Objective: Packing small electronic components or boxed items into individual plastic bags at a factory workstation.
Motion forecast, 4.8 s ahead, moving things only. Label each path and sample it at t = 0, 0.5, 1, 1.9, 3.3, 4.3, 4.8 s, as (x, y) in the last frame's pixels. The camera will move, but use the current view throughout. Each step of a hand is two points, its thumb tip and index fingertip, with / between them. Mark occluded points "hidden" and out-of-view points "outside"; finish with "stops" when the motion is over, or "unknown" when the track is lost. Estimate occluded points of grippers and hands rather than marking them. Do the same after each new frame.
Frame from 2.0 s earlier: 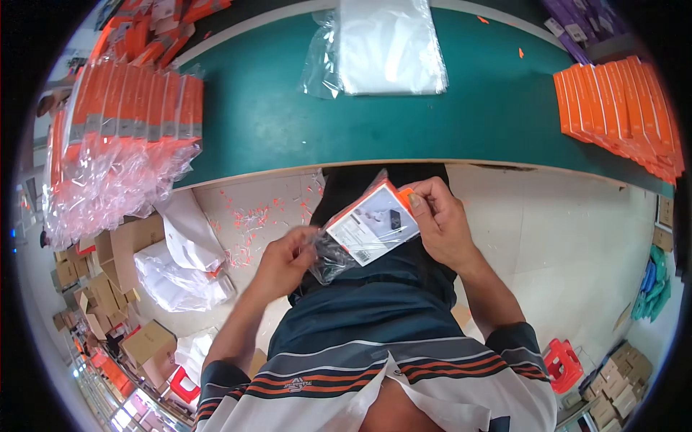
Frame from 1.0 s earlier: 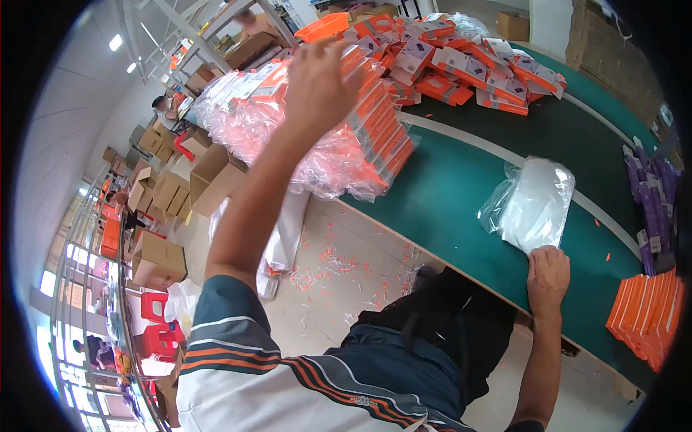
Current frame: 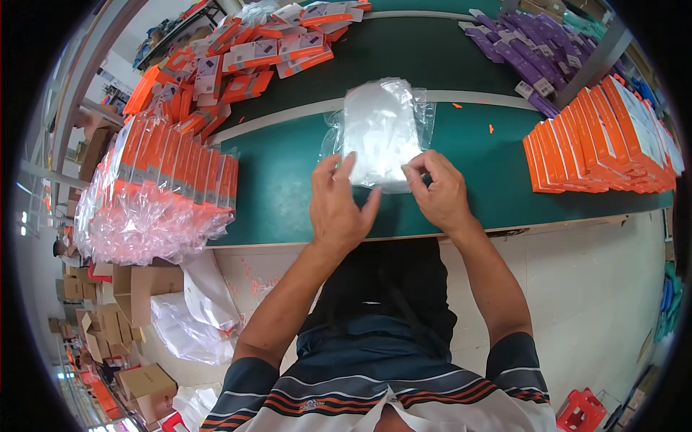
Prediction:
orange and white charger box: (638, 121) (638, 121) (631, 122) (377, 221) (335, 220) (350, 293) (365, 276)
clear plastic bag: (381, 135) (392, 126) (399, 173) (390, 132) (362, 192) (352, 271) (375, 271)
left hand: (358, 173)/(347, 150) (402, 166)/(407, 148) (616, 143)/(626, 118) (361, 200)/(351, 166) (317, 204)/(319, 183) (328, 287)/(329, 281) (325, 300)/(326, 299)
right hand: (409, 167)/(414, 168) (426, 161)/(431, 154) (418, 163)/(418, 157) (414, 158)/(422, 164) (379, 251)/(384, 248) (378, 302)/(379, 298) (381, 302)/(383, 301)

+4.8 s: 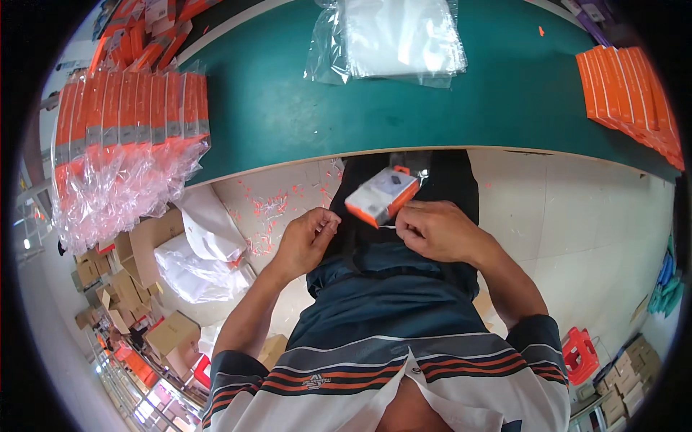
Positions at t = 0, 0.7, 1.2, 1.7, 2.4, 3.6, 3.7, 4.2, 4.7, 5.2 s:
orange and white charger box: (383, 195) (341, 206) (309, 215) (369, 221) (350, 208) (369, 205) (369, 199) (362, 218) (378, 220) (390, 222)
clear plastic bag: (395, 189) (327, 194) (280, 198) (364, 193) (345, 198) (367, 205) (368, 206) (361, 231) (378, 230) (388, 232)
left hand: (335, 225)/(335, 223) (371, 142)/(365, 131) (294, 221)/(295, 218) (356, 250)/(354, 230) (356, 221)/(337, 194) (346, 240)/(344, 231) (342, 241)/(342, 238) (357, 200)/(357, 188) (374, 199)/(371, 184) (384, 197)/(380, 194)
right hand: (404, 227)/(406, 225) (425, 172)/(426, 156) (344, 202)/(347, 171) (380, 244)/(390, 231) (373, 248)/(390, 235) (375, 242)/(380, 230) (373, 246)/(377, 235) (370, 290)/(370, 275) (405, 194)/(402, 187) (408, 188)/(409, 181)

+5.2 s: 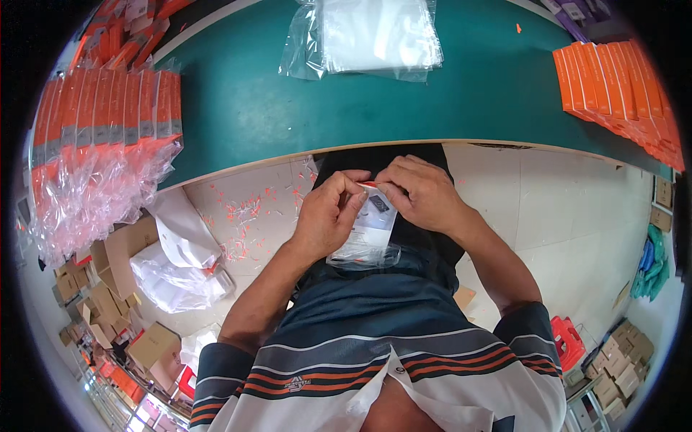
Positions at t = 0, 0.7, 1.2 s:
orange and white charger box: (368, 219) (379, 183) (226, 70)
clear plastic bag: (365, 229) (365, 194) (226, 78)
left hand: (360, 194)/(356, 191) (313, 216)/(303, 192) (250, 98)/(216, 64)
right hand: (385, 184)/(386, 177) (427, 151)/(418, 152) (384, 50)/(391, 33)

